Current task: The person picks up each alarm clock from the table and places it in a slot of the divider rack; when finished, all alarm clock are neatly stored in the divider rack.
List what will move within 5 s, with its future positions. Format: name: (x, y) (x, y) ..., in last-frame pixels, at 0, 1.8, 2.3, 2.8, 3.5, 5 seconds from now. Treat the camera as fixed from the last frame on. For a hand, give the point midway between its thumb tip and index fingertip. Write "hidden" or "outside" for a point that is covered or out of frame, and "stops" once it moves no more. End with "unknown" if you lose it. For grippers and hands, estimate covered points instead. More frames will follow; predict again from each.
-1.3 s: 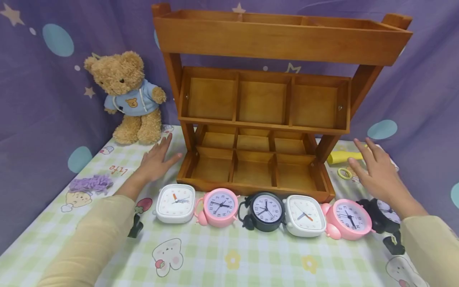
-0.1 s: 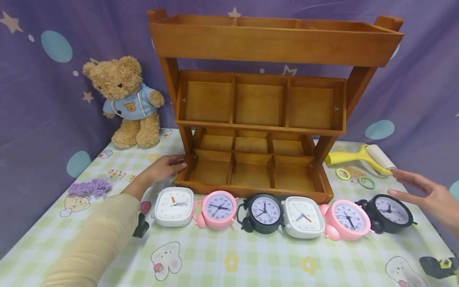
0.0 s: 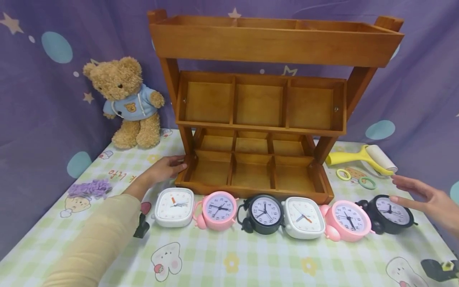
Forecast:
black twin-bell alarm clock: (389, 214) (388, 211) (391, 201) (392, 191) (357, 181) (252, 161)
right hand: (386, 183) (375, 201) (382, 192) (381, 181) (349, 174) (247, 155)

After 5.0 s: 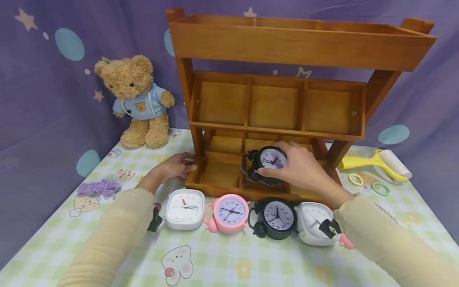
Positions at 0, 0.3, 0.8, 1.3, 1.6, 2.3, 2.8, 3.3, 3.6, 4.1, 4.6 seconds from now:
black twin-bell alarm clock: (269, 164) (249, 160) (228, 160) (222, 161) (221, 163) (218, 168) (218, 170) (220, 171) stops
right hand: (261, 158) (241, 154) (222, 154) (214, 154) (213, 156) (211, 163) (212, 169) (214, 164) (218, 160) (227, 158) (242, 162)

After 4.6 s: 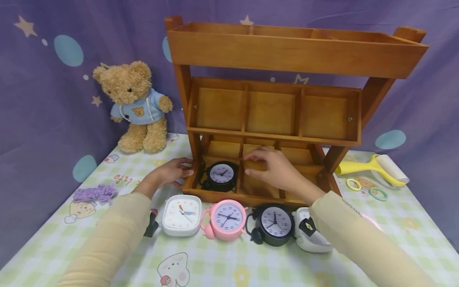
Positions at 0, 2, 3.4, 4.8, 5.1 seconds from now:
pink twin-bell alarm clock: (369, 223) (369, 223) (369, 232) (334, 183) (310, 176)
right hand: (240, 166) (357, 209) (355, 228) (326, 179) (302, 173)

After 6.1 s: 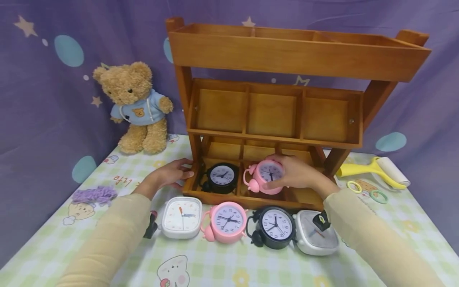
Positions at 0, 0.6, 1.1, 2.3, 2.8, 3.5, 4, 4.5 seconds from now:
right hand: (258, 175) (253, 181) (254, 185) (291, 183) (316, 197) (330, 220) (322, 230) (318, 232)

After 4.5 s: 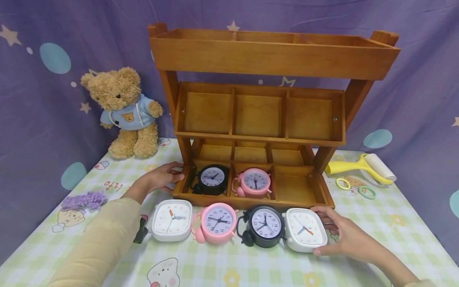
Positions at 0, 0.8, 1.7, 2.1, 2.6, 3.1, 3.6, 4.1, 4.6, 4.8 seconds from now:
white square alarm clock: (306, 230) (313, 233) (313, 233) (314, 234) (329, 220) (322, 194) (306, 180) (300, 181) (295, 183) (295, 183)
right hand: (306, 229) (312, 231) (309, 231) (310, 232) (324, 219) (318, 193) (301, 179) (294, 180) (290, 183) (289, 184)

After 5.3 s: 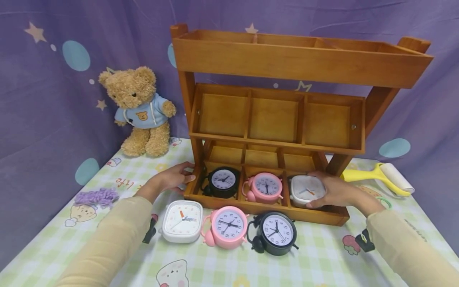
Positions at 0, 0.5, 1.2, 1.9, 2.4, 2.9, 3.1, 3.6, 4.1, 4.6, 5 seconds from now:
black twin-bell alarm clock: (275, 233) (275, 233) (275, 233) (275, 233) (275, 233) (276, 232) (278, 236) (277, 236) (280, 236) (287, 222) (286, 197)
right hand: (301, 191) (302, 186) (301, 187) (292, 214) (282, 228) (275, 231) (276, 234) (272, 233) (274, 235) (282, 223) (281, 198)

